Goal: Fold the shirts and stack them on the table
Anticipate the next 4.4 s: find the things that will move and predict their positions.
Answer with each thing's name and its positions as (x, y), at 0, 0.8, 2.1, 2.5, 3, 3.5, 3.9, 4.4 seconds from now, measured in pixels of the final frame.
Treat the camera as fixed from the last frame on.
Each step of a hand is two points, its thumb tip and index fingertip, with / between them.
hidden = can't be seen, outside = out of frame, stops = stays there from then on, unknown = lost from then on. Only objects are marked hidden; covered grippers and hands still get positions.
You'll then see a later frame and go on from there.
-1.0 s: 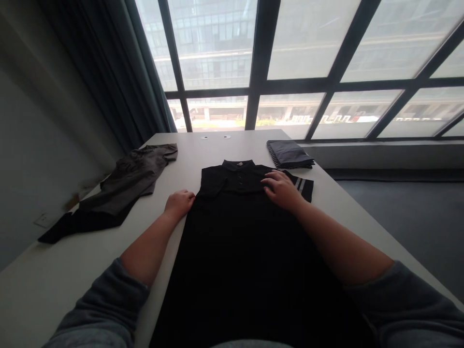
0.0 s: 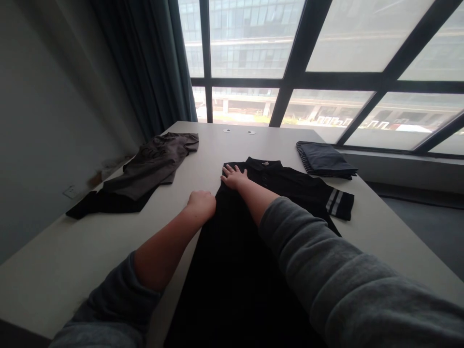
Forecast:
black polo shirt: (246, 242) (268, 240) (280, 242) (282, 243) (282, 240) (272, 235) (269, 234) (269, 233)
left hand: (214, 206)/(212, 206) (230, 213)/(221, 210) (327, 220)/(327, 208) (332, 223)/(331, 214) (322, 205)/(313, 209) (314, 215)/(312, 204) (308, 206)/(303, 196) (311, 209)/(309, 201)
right hand: (220, 177)/(223, 168) (343, 198)/(347, 190) (338, 178)/(330, 173) (326, 183)/(318, 179) (333, 182)/(324, 178) (327, 213)/(325, 211) (327, 211)/(326, 212) (343, 212)/(334, 211)

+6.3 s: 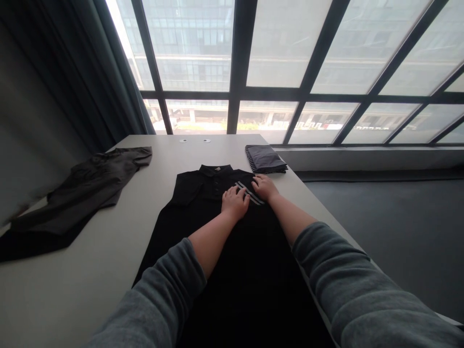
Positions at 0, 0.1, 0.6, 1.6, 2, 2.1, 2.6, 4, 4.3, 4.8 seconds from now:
black polo shirt: (221, 235) (221, 235) (221, 236) (214, 254) (214, 254) (213, 255) (215, 250) (222, 248) (225, 246) (222, 236)
left hand: (249, 197)/(245, 191) (247, 199)/(243, 191) (250, 215)/(246, 200) (128, 343)/(135, 301) outside/(116, 334) outside outside/(116, 338) outside outside (180, 320)/(196, 292)
right hand: (253, 183)/(254, 178) (255, 182)/(255, 179) (256, 184)/(255, 181) (256, 271)/(246, 243) (272, 314)/(258, 279) (272, 314)/(258, 280) (192, 209)/(192, 208) (192, 181)/(196, 177) (211, 189)/(212, 187) (198, 185)/(198, 179)

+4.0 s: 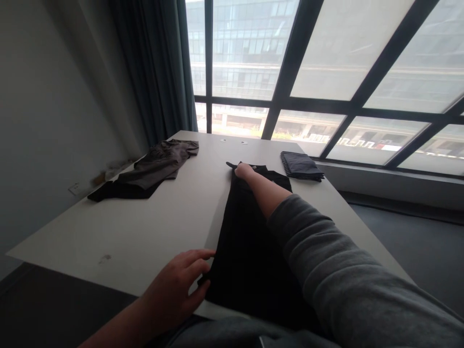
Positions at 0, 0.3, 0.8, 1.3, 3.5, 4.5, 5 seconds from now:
black polo shirt: (252, 230) (253, 230) (251, 222) (253, 219) (254, 218) (251, 209) (256, 216)
left hand: (202, 279)/(207, 280) (231, 301)/(233, 296) (223, 261)/(235, 248) (223, 262)/(235, 245) (221, 256)/(231, 233) stops
right hand: (232, 171)/(235, 169) (248, 181)/(248, 181) (236, 177)/(236, 172) (242, 168)/(242, 165) (237, 167)/(238, 166) unknown

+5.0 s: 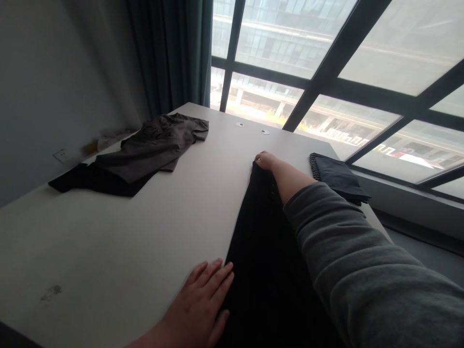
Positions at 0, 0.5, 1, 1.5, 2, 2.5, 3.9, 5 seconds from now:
black polo shirt: (266, 232) (270, 233) (265, 236) (264, 235) (285, 255) (281, 259) (263, 233) (277, 242)
left hand: (219, 306)/(238, 275) (213, 295)/(232, 274) (213, 292)/(231, 274) (215, 298)/(236, 277) (216, 296)/(226, 282) (264, 204)/(259, 190) (291, 251)/(295, 232) outside
right hand: (257, 162)/(254, 162) (256, 169)/(253, 167) (247, 169)/(251, 162) (247, 169)/(249, 164) (230, 259)/(232, 229) outside/(201, 308) outside/(306, 320) (334, 237)/(324, 229)

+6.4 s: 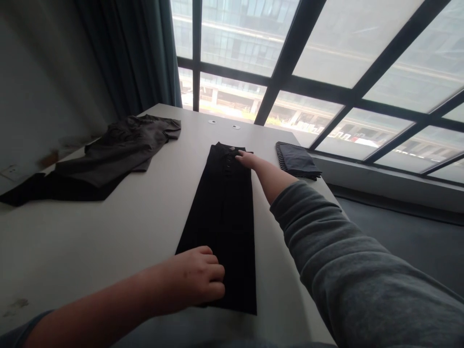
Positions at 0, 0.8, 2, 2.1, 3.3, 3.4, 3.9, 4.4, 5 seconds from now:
left hand: (215, 286)/(213, 294) (204, 317)/(216, 297) (222, 288)/(237, 250) (221, 292)/(236, 251) (221, 275)/(232, 243) (219, 259)/(225, 232) (219, 256)/(224, 230) (218, 265)/(225, 235) (212, 259)/(222, 232)

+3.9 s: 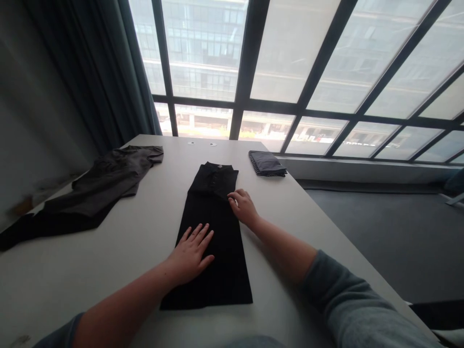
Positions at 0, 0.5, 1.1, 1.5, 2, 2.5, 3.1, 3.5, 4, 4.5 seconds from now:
left hand: (213, 256)/(214, 232) (213, 263)/(216, 235) (207, 258)/(213, 233) (189, 285)/(201, 255) (166, 304)/(172, 293) (162, 310)/(168, 306) (217, 299)/(218, 302) (179, 308)/(190, 294) (161, 297)/(176, 289) (164, 279)/(181, 273)
right hand: (229, 199)/(227, 195) (214, 179)/(217, 173) (223, 211)/(217, 200) (237, 311)/(221, 291) (252, 299)/(249, 305) (253, 306)/(237, 292) (249, 305)/(233, 296) (255, 303)/(240, 300) (255, 292)/(238, 290) (250, 284)/(236, 278)

